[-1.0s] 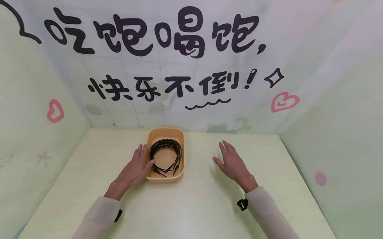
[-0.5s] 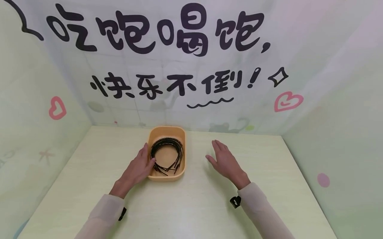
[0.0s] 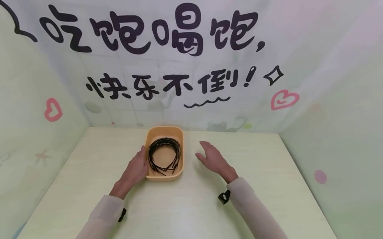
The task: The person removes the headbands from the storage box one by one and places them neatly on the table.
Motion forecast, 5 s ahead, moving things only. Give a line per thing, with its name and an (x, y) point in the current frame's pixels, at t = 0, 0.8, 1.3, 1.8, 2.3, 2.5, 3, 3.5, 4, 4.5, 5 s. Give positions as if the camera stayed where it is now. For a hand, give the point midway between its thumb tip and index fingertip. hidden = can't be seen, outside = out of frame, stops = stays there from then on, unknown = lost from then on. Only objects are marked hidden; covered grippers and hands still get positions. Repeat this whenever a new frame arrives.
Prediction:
black wavy headband: hidden hidden hidden hidden hidden hidden (162, 153) (162, 152) (162, 152) (163, 150) (168, 145)
right hand: (193, 147) (169, 145) (164, 144) (162, 143) (165, 142) (168, 141) (169, 144) (169, 145) (169, 145) (171, 145) (178, 142)

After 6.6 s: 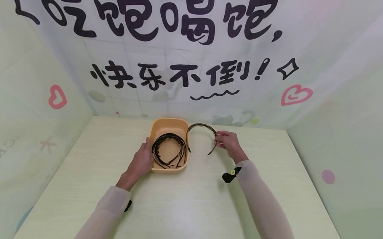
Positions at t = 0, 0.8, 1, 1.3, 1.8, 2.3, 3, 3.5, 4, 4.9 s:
black wavy headband: (201, 137) (205, 143) stops
black toothed headband: hidden hidden hidden hidden hidden hidden hidden hidden (168, 150) (176, 143)
right hand: (210, 135) (213, 140) (212, 141) (211, 141) (211, 142) (210, 138) (183, 131) (172, 133) (169, 136) (180, 132)

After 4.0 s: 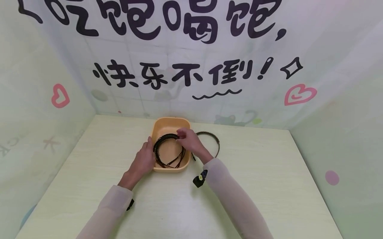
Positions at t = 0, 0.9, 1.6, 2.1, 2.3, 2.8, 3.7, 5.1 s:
black toothed headband: (169, 149) (178, 142) (201, 138) (212, 139) (216, 140) (225, 144) (233, 145) (233, 147)
right hand: (171, 136) (182, 132) (206, 132) (216, 133) (220, 134) (229, 138) (237, 140) (239, 142)

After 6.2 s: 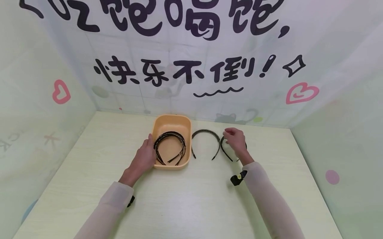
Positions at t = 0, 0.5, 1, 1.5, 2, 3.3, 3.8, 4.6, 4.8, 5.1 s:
thin black headband: hidden hidden hidden hidden (170, 147) (172, 142) (187, 143) (198, 157) (201, 160) (204, 164)
right hand: (219, 131) (197, 132) (182, 133) (170, 138) (169, 138) (179, 135) (194, 137) (205, 151) (208, 154) (211, 159)

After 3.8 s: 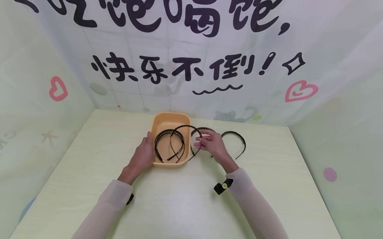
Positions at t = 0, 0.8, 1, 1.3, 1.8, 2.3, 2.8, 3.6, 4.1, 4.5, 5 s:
thin black headband: (186, 141) (197, 155) (200, 159) (204, 162) (205, 168) (205, 173) stops
right hand: (194, 135) (205, 149) (207, 152) (210, 157) (211, 162) (211, 165) (212, 168) (211, 169) (210, 156) (190, 141) (167, 138)

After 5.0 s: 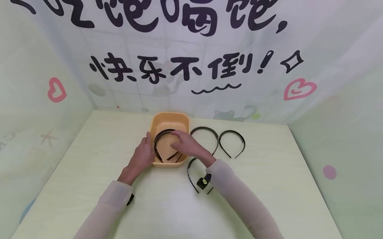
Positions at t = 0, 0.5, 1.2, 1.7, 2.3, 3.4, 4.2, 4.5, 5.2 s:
black comb headband: (169, 144) (169, 144) (166, 145) (164, 144) (168, 138) (200, 133) (225, 135) (232, 137) (249, 139)
right hand: (166, 138) (165, 139) (168, 137) (168, 143) (176, 133) (208, 129) (232, 132) (239, 134) (255, 138)

